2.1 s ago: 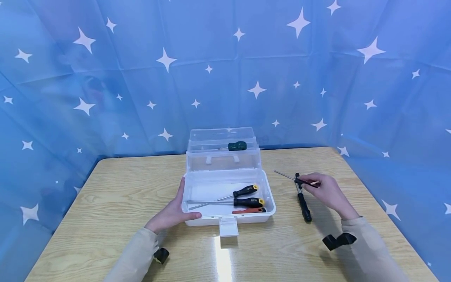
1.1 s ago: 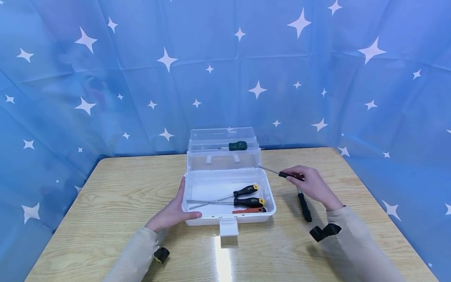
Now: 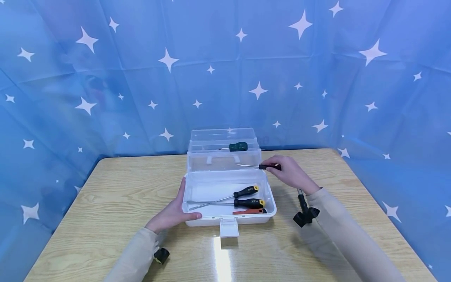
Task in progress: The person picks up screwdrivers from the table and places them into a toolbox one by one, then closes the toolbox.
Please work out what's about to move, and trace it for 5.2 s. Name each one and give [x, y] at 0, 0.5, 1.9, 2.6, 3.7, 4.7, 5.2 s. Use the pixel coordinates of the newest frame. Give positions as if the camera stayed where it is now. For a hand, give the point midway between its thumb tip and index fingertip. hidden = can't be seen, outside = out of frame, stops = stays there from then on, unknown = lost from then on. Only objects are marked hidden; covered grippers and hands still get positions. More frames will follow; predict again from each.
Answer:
thin black-handled screwdriver: [260, 166] [250, 165] [237, 178] stops
right hand: [270, 166] [260, 166] [247, 174] [268, 171] [291, 182] [305, 193] [308, 198]

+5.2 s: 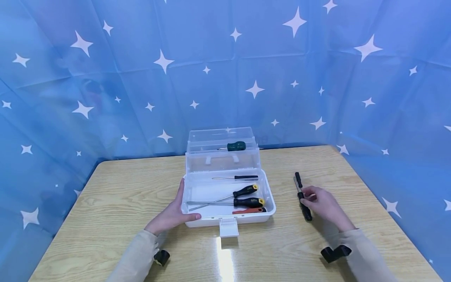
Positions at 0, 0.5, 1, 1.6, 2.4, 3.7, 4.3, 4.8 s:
screwdriver with thick black handle: [301, 197] [301, 197] [298, 197] [296, 194] [294, 187] [290, 171] [280, 168] [267, 167]
right hand: [307, 196] [307, 198] [305, 198] [305, 197] [305, 190] [301, 174] [291, 170] [278, 169]

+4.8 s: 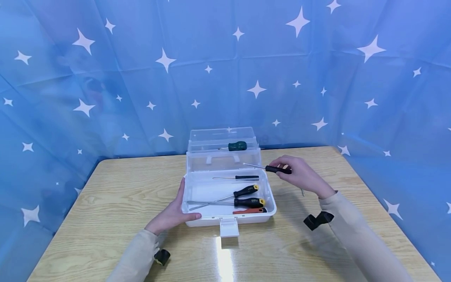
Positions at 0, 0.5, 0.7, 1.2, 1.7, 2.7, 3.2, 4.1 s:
screwdriver with thick black handle: [268, 168] [258, 164] [253, 163] [243, 163] [239, 164] [235, 169] stops
right hand: [279, 170] [269, 166] [265, 165] [254, 165] [250, 164] [259, 161] [272, 163] [288, 170]

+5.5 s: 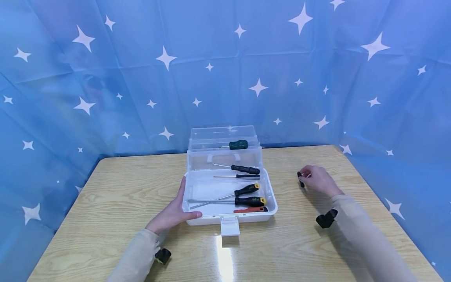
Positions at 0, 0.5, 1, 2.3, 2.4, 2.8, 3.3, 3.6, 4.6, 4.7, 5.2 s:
short black screwdriver: [302, 183] [297, 179] [291, 180] [289, 180] [289, 179] [288, 175] [281, 168] [275, 166] [247, 165] [242, 166] [230, 168]
right hand: [306, 176] [299, 177] [295, 180] [293, 180] [292, 179] [291, 174] [285, 167] [279, 165] [250, 167] [246, 167] [233, 169]

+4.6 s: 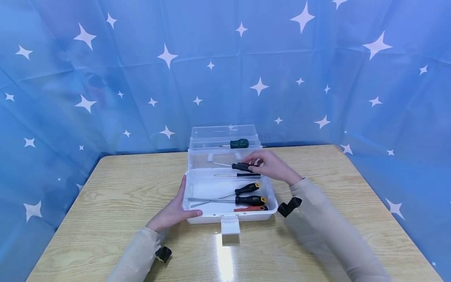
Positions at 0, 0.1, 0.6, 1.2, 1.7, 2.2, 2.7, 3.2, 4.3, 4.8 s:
short black screwdriver: [247, 164] [243, 165] [230, 167] [218, 169] [211, 170] [205, 172] [203, 187] stops
left hand: [199, 193] [199, 193] [198, 192] [198, 192] [198, 193] [198, 193] [198, 192] [198, 186] [189, 165] [187, 158]
right hand: [250, 166] [247, 166] [234, 168] [220, 170] [212, 171] [208, 172] [215, 170] [229, 171] [269, 169] [277, 175]

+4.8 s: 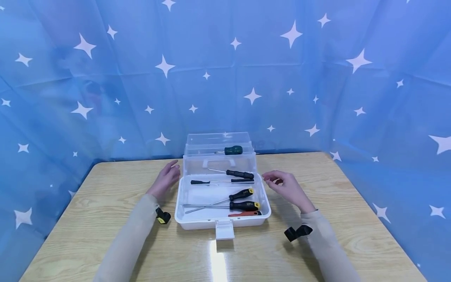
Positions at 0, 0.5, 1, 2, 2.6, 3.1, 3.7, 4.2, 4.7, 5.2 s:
left hand: [183, 164] [191, 161] [191, 161] [193, 162] [190, 157] [187, 157] [183, 161] [180, 167] [180, 169] [183, 173]
right hand: [270, 179] [269, 177] [261, 161] [256, 160] [258, 155] [261, 154] [265, 157] [268, 165] [273, 163] [270, 169]

